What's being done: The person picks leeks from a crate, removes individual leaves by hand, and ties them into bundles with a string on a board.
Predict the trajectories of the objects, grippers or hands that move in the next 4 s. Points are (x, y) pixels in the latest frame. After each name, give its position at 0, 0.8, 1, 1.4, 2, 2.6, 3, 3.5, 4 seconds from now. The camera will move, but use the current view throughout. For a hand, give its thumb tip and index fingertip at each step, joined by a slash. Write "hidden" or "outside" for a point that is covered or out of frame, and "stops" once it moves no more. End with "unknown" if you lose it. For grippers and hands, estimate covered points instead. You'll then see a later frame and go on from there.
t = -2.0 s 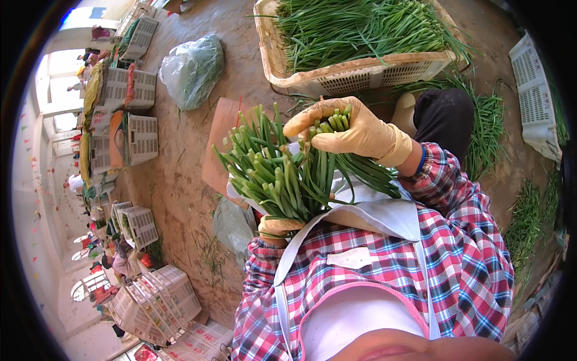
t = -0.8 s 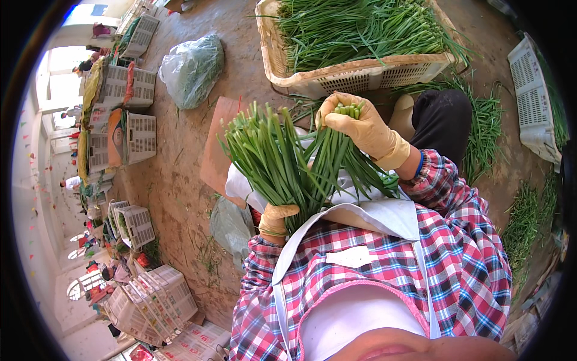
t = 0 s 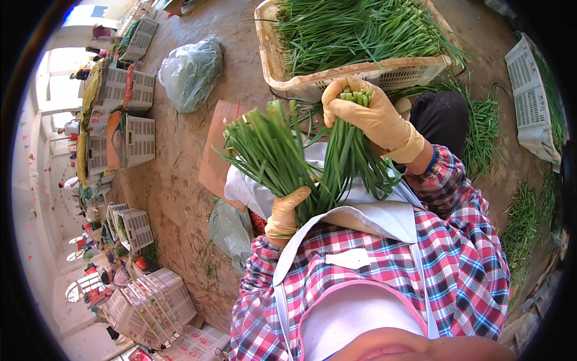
large bunch of green leeks: (275, 164) (222, 210) (222, 218) (227, 218) (233, 207) (236, 198) (246, 198) (211, 205) (212, 206)
small bunch of green leeks: (353, 149) (382, 104) (349, 130) (313, 155) (336, 136) (370, 131) (337, 169) (375, 104) (394, 86)
left hand: (308, 190)/(308, 176) (247, 219)/(246, 211) (247, 226)/(245, 219) (253, 231)/(252, 221) (262, 223)/(256, 210) (269, 219)/(265, 204) (285, 217)/(276, 200) (247, 214)/(240, 198) (241, 215)/(232, 201)
right hand: (334, 104)/(329, 106) (331, 57)/(328, 53) (278, 112)/(280, 109) (239, 156)/(245, 149) (273, 136)/(258, 126) (299, 163)/(292, 158) (269, 160)/(265, 160) (385, 22)/(382, 26) (438, 14)/(440, 22)

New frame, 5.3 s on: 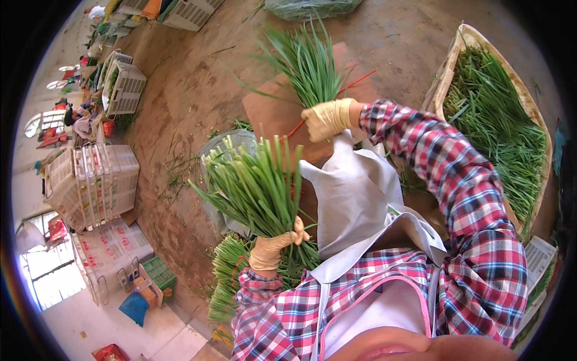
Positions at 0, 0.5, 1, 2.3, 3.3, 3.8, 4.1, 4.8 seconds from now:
large bunch of green leeks: (261, 197) (301, 197) (418, 263) (469, 293) (465, 291) (458, 275) (456, 274) (462, 279)
small bunch of green leeks: (308, 74) (336, 74) stops
left hand: (296, 234)/(296, 224) (332, 246)/(332, 229) (414, 307)/(418, 281) (451, 330)/(456, 296) (451, 323)/(462, 292) (442, 306)/(449, 295) (445, 306)/(451, 287) (447, 313)/(454, 292)
right hand: (324, 132)/(327, 129) (370, 126)/(356, 123) (502, 276)/(498, 262) (519, 308)/(513, 307) (513, 304)/(512, 300) (528, 302)/(532, 291) (507, 313)/(514, 308) (519, 308)/(514, 304)

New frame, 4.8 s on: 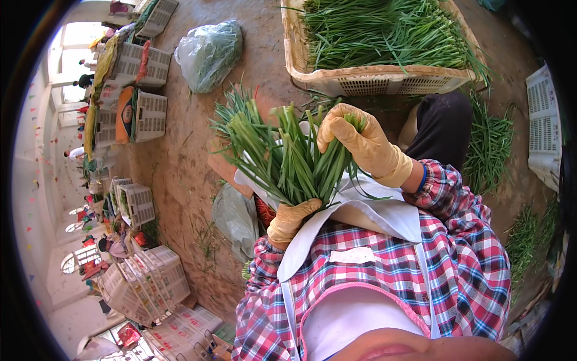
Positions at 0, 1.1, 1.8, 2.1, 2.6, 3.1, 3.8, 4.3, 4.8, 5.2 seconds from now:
large bunch of green leeks: (284, 164) (248, 170) (266, 175) (280, 167) (282, 160) (256, 160) (267, 156) (265, 158) (250, 187) (231, 216)
small bunch of green leeks: (343, 155) (384, 135) (374, 110) (352, 158) (342, 162) (334, 173) (357, 141) (349, 154) (326, 148) (293, 155)
left hand: (317, 201)/(313, 180) (292, 192)/(292, 185) (303, 198)/(302, 179) (315, 196)/(311, 174) (322, 192)/(316, 169) (300, 195)/(296, 168) (312, 190)/(313, 182) (304, 198)/(305, 166) (273, 213)/(279, 204) (243, 230)/(259, 222)
right hand: (332, 123)/(324, 129) (443, 42)/(429, 56) (356, 65)/(353, 55) (318, 134)/(310, 134) (332, 143)/(309, 116) (352, 101)/(348, 125) (326, 116)/(312, 109) (321, 119)/(315, 126) (329, 69)/(323, 82) (280, 94)/(282, 97)

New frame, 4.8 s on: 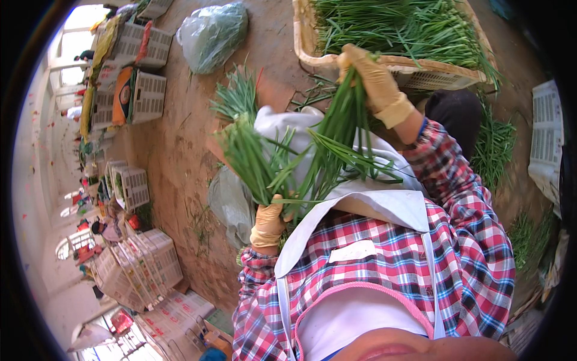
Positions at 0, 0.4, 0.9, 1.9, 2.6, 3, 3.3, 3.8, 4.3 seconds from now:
large bunch of green leeks: (252, 167) (230, 197) (227, 146) (187, 187) (206, 183) (192, 196) (193, 188) (202, 161) (208, 162)
small bunch of green leeks: (341, 128) (305, 135) (290, 140) (267, 183) (279, 146) (242, 58) (188, 84) (220, 112) (222, 117)
left hand: (276, 196)/(282, 187) (242, 213)/(258, 206) (260, 153)/(259, 152) (226, 197)/(214, 179) (246, 213)/(246, 183) (213, 205)/(226, 202) (210, 192)/(221, 191) (214, 167)/(226, 168) (223, 168)/(230, 167)
right hand: (349, 46)/(341, 59) (291, 71)/(292, 74) (261, 91)/(267, 97) (245, 188)/(242, 184) (218, 110)/(215, 116) (194, 43)/(191, 42) (185, 126)/(180, 125) (242, 134)/(240, 135) (262, 88)/(262, 87)

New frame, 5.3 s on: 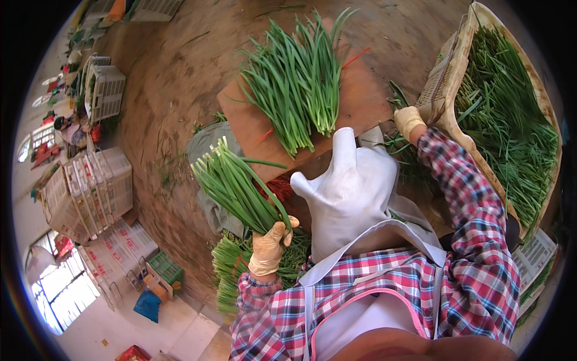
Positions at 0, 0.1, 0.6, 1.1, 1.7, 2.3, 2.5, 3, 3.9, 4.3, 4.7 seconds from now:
large bunch of green leeks: (239, 191) (234, 205) (276, 287) outside outside outside outside outside outside outside (428, 357)
left hand: (277, 222)/(289, 220) (270, 235)/(281, 229) (321, 329)/(320, 300) outside/(414, 354) outside/(428, 360) outside outside outside outside/(425, 351) outside/(438, 355) (427, 358)/(440, 352)
right hand: (400, 121)/(400, 119) (404, 131)/(405, 130) (334, 307)/(330, 241) outside outside unknown

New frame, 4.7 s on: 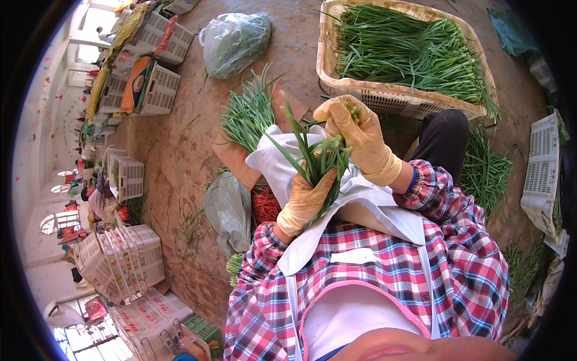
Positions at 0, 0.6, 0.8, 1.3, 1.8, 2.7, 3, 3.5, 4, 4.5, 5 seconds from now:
large bunch of green leeks: (323, 164) (333, 162) (329, 165) (321, 169) (324, 173) (324, 178) (333, 178) (328, 176) (329, 178) (327, 174) (325, 156)
small bunch of green leeks: (350, 134) (343, 136) (342, 139) (338, 145) (337, 147) (367, 154) (366, 161) (365, 154) (360, 160) (376, 144) (378, 139)
left hand: (334, 173)/(331, 153) (341, 174)/(321, 140) (338, 167)/(301, 132) (340, 159)/(322, 142) (323, 151)/(323, 146) (325, 155)/(317, 122) (331, 153)/(328, 124) (327, 149)/(326, 137) (329, 153)/(325, 141) (299, 141)/(291, 127) (316, 125)/(301, 106)
right hand: (334, 107)/(320, 114) (322, 108)/(313, 112) (333, 103)/(326, 110) (330, 117)/(322, 111) (332, 116)/(322, 113) (323, 139)/(318, 138) (322, 146)/(315, 141) (335, 129)/(324, 125) (343, 125)/(334, 125) (375, 100)/(365, 101) (355, 107)/(351, 109)

